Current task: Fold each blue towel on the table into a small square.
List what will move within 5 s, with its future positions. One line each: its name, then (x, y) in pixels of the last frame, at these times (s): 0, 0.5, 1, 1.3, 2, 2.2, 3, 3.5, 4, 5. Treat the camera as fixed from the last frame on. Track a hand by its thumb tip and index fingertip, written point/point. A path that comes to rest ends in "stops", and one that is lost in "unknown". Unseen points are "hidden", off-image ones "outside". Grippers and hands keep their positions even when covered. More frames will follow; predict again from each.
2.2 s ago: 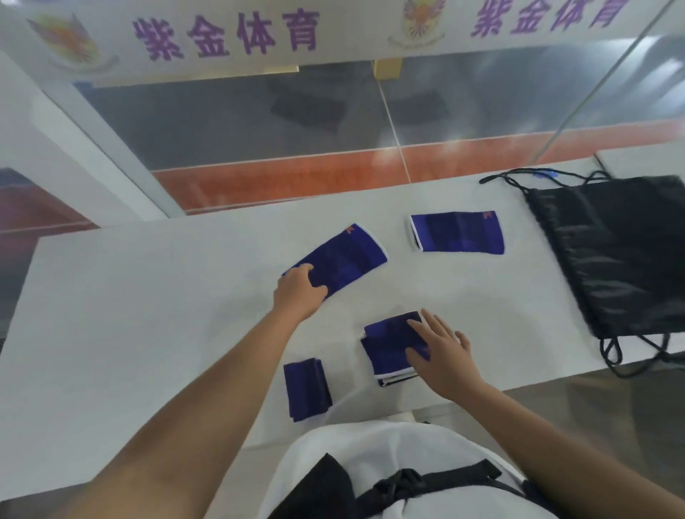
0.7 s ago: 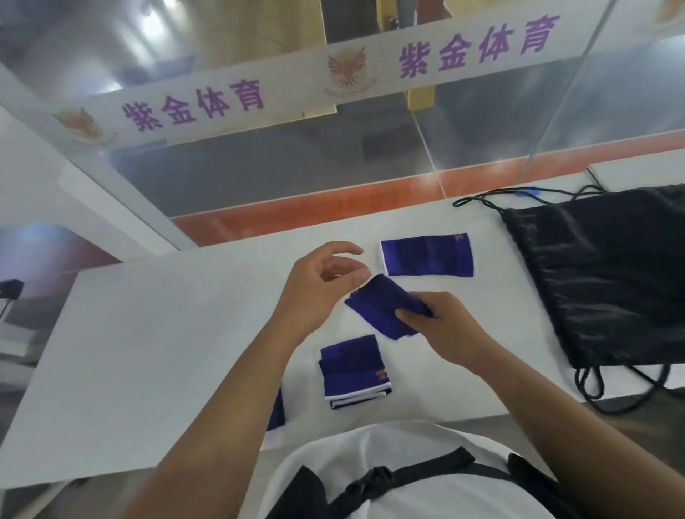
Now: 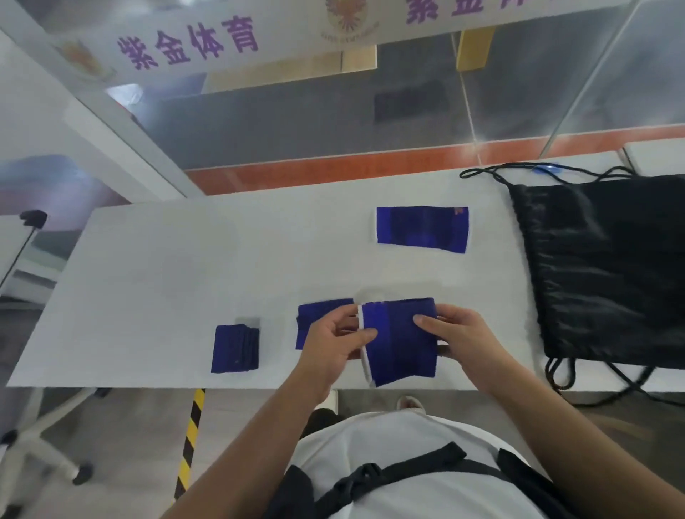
blue towel with white trim: (398, 340) (349, 363) (328, 344) (315, 323) (319, 322) (321, 324) (323, 320) (331, 326) stops
blue towel with white trim: (422, 228) (422, 228) (422, 228) (422, 228) (422, 228) (422, 228) (422, 228) (422, 228) (418, 224) (426, 310)
left hand: (374, 329)/(367, 308) (329, 355)/(328, 336) (301, 337)/(308, 322) (298, 311)/(303, 293) (298, 301)/(304, 294) (304, 303)/(309, 294) (322, 327)/(318, 292) (326, 311)/(328, 284) (381, 233)/(379, 212) (397, 291)/(407, 255)
right hand: (418, 317)/(408, 312) (370, 334)/(366, 331) (365, 344)/(369, 344) (347, 336)/(352, 331) (349, 332)/(359, 332) (353, 337)/(360, 336) (331, 335)/(341, 303) (338, 322)/(345, 293) (424, 224)/(434, 205) (424, 341)/(425, 312)

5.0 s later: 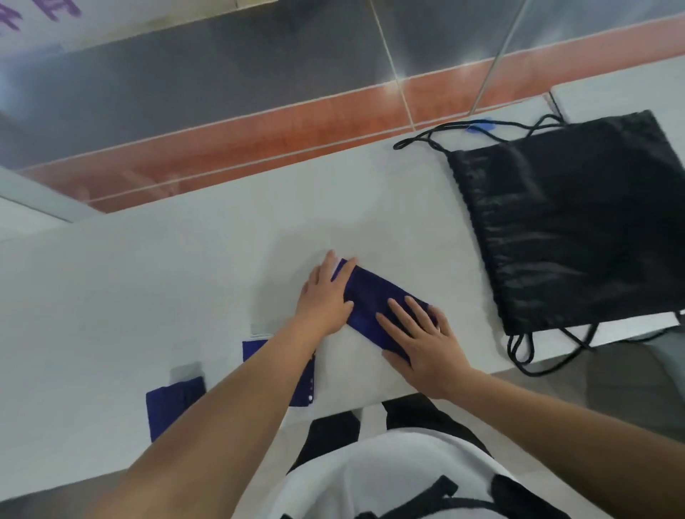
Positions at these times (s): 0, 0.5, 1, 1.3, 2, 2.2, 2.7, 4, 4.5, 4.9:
blue towel with white trim: (382, 307) (368, 295) (387, 300) (397, 295) (395, 294) (395, 295) (385, 308) (268, 387) (270, 372) (273, 365)
left hand: (348, 299)/(352, 257) (340, 276)/(339, 261) (356, 282)/(363, 265) (400, 311)/(397, 308) (398, 306)/(385, 274) (398, 307)/(382, 274) (364, 314)/(353, 297) (237, 404)/(245, 373) (240, 369)/(245, 341) (272, 370)/(262, 330)
right hand: (386, 351)/(381, 316) (377, 343)/(367, 306) (425, 342)/(416, 317) (430, 344)/(414, 311) (423, 337)/(414, 309) (424, 341)/(415, 312) (419, 324)/(409, 310) (295, 402)/(291, 391) (293, 382)/(294, 352) (274, 387)/(283, 345)

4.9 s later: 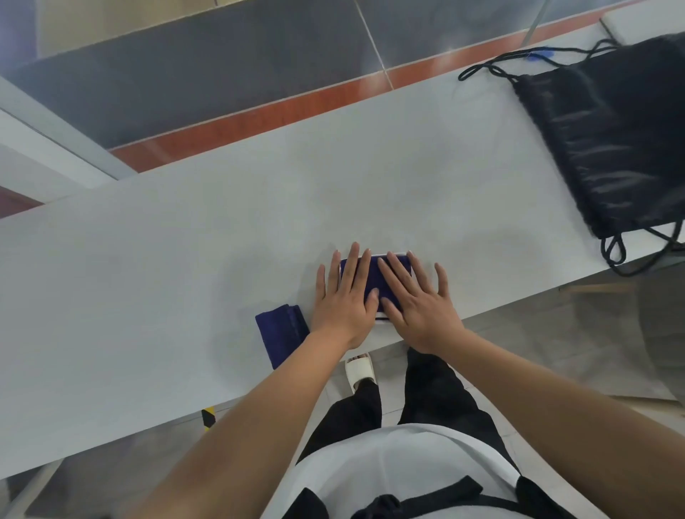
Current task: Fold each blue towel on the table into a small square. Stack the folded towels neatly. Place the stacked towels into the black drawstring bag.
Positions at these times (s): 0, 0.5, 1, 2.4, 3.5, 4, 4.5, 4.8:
blue towel with white trim: (377, 280) (367, 286) (367, 286) (417, 265) (438, 284) (475, 319) (531, 297) (635, 240)
pile of folded blue towels: hidden (367, 314) (367, 314) (420, 286) (433, 311) (462, 343) (522, 315) (624, 260)
small dark blue folded towel: (283, 333) (283, 333) (285, 332) (400, 270) (439, 291) (470, 327) (546, 297) (669, 239)
left hand: (375, 287)/(361, 249) (273, 306)/(245, 285) (289, 335)/(277, 330) (401, 277)/(393, 246) (447, 288)/(430, 270) (481, 324)/(460, 290) (542, 264)/(502, 236) (547, 184)/(539, 174)
right hand: (387, 296)/(387, 260) (372, 306)/(374, 270) (364, 335)/(359, 302) (473, 283)/(462, 269) (447, 279)/(469, 293) (477, 325)/(485, 317) (550, 304)/(568, 284) (669, 248)/outside

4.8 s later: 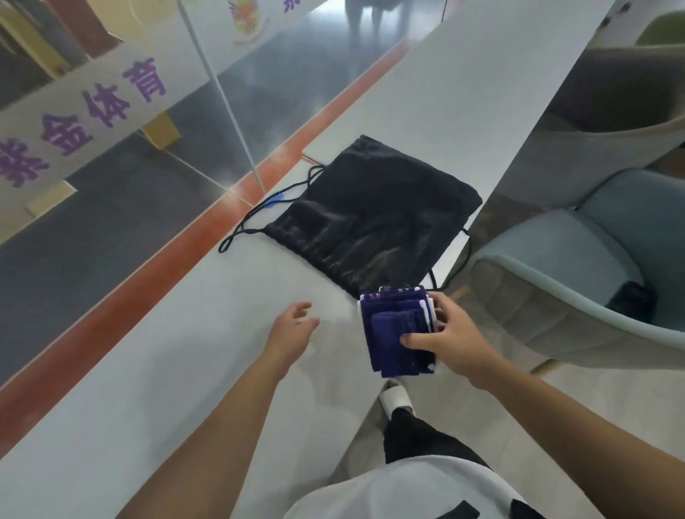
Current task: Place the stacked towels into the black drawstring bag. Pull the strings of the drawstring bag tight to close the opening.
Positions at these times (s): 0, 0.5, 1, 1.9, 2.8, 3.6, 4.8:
blue towel with white trim: (398, 324) (418, 273) (391, 296) (489, 427) hidden hidden hidden
pile of folded blue towels: (402, 344) (420, 281) (395, 306) (486, 442) hidden hidden hidden
small dark blue folded towel: (397, 338) (419, 265) (390, 294) (505, 437) hidden hidden hidden
black drawstring bag: (372, 216) (372, 228) (309, 289) (314, 334) (326, 324) (308, 352) (348, 337)
left hand: (317, 316)/(312, 305) (290, 252)/(299, 241) (285, 357)/(290, 328) (373, 385)/(388, 340) (325, 348)/(358, 284) (362, 431)/(324, 368) (321, 470)/(322, 458)
right hand: (401, 345)/(407, 305) (424, 257)/(428, 256) (394, 284)/(402, 279) (514, 443)/(512, 417) (346, 325)/(358, 332) (419, 395)/(418, 330) (468, 345)/(440, 311)

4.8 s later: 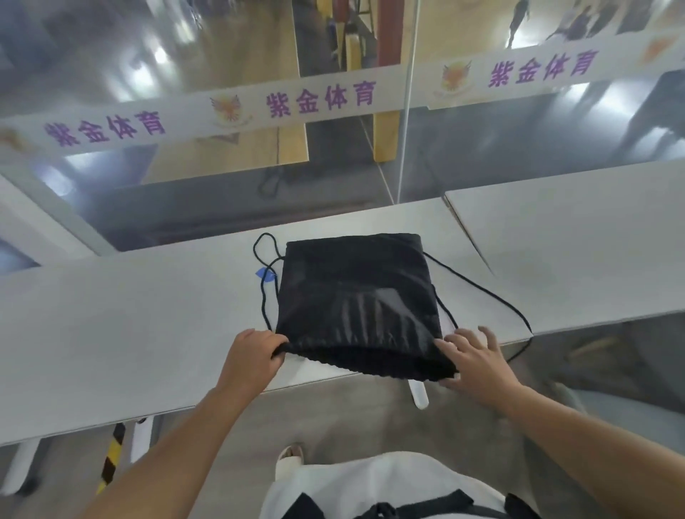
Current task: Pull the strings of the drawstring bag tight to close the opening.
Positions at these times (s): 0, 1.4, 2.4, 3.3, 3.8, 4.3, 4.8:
black drawstring bag: (359, 305) (350, 215) (345, 255) (335, 270) (331, 264) (333, 268) (325, 255)
left hand: (278, 359)/(284, 352) (214, 140)/(219, 131) (233, 234)/(240, 254) (188, 252)/(196, 278) (266, 226)/(267, 216) (267, 219)/(266, 218) (139, 191)/(147, 179)
right hand: (446, 400)/(446, 357) (466, 112)/(456, 103) (440, 179)/(438, 199) (479, 227)/(475, 240) (402, 207)/(412, 214) (408, 208)/(417, 231) (446, 134)/(453, 166)

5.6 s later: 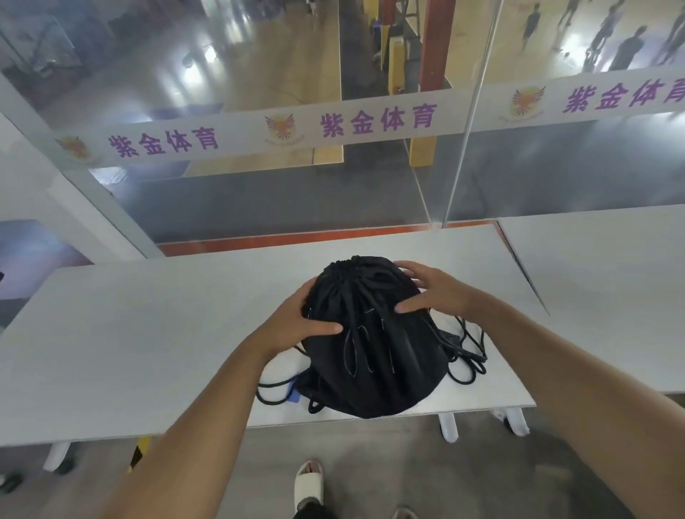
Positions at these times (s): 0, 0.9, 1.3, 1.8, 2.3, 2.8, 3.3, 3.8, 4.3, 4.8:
black drawstring bag: (370, 337) (343, 294) (411, 349) outside hidden hidden hidden hidden hidden hidden
left hand: (347, 323)/(334, 276) (292, 256)/(293, 238) (368, 265)/(377, 244) outside unknown
right hand: (395, 308)/(386, 269) (434, 263)/(423, 253) (580, 419)/(565, 406) unknown

